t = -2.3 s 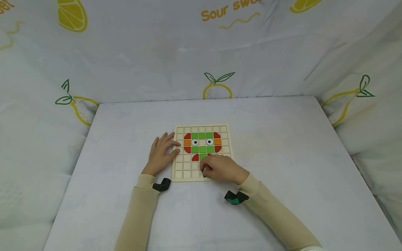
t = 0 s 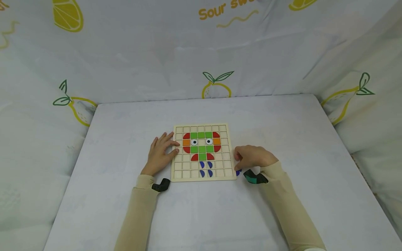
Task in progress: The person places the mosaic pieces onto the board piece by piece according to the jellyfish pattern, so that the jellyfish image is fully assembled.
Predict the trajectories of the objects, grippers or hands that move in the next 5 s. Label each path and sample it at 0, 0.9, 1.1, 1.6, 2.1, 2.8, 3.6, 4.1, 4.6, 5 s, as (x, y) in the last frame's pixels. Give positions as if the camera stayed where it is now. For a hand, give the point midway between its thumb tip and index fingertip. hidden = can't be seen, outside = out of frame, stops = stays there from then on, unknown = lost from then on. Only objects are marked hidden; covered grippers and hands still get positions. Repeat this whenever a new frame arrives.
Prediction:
blue semicircle mosaic piece: hidden hidden hidden (237, 148) (238, 145) (229, 141) (213, 150) (203, 154) (195, 162) (195, 166)
blue semicircle mosaic piece: (238, 172) (235, 152) stops
right hand: (242, 166) (240, 149) (239, 150) (243, 150) (242, 147) (231, 142) (216, 151) (206, 155) (198, 161) (199, 164)

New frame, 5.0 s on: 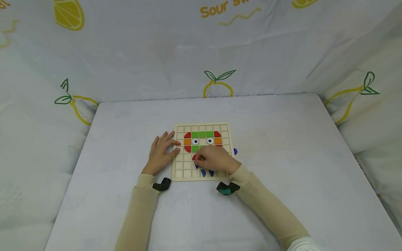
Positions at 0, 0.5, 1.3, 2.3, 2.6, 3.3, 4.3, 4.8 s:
blue semicircle mosaic piece: (236, 151) (236, 151) (236, 151) (236, 151) (236, 151) (235, 147) (235, 145) (225, 139)
right hand: (200, 164) (201, 165) (200, 163) (235, 142) (240, 146) (241, 148) (239, 148) (229, 141)

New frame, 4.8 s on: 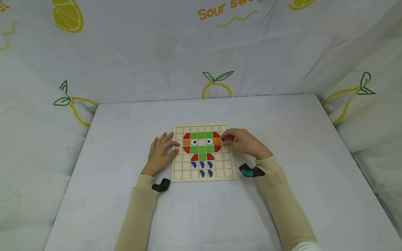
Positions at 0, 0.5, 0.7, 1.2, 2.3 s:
blue semicircle mosaic piece: (224, 139) (208, 148) (204, 155) (195, 169) (194, 174)
right hand: (227, 142) (212, 150) (206, 156) (198, 168) (197, 174)

